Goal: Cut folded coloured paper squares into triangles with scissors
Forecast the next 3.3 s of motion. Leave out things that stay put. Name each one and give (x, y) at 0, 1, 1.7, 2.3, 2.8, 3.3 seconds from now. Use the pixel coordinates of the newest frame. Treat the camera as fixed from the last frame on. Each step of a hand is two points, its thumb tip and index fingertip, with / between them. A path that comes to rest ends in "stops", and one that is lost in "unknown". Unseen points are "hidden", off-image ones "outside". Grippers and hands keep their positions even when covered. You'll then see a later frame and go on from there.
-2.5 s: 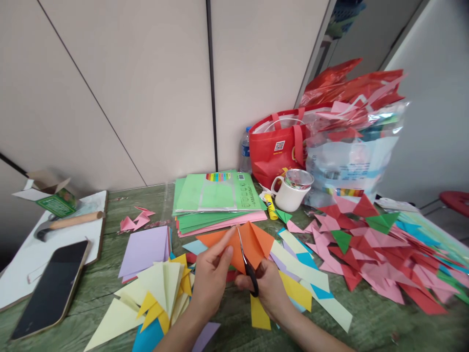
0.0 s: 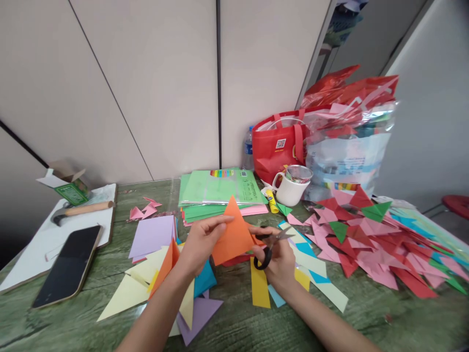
black-handled scissors: (268, 246) (239, 272) (245, 263) stops
folded orange paper: (233, 236) (220, 212) (226, 215) stops
left hand: (228, 225)/(235, 220) (226, 219)/(212, 197) (231, 225)/(223, 204) (234, 227)/(223, 205) stops
right hand: (252, 246)/(260, 236) (225, 285)/(225, 264) (230, 275)/(230, 256) (231, 276)/(231, 255) (231, 275)/(233, 256) (229, 276)/(235, 259)

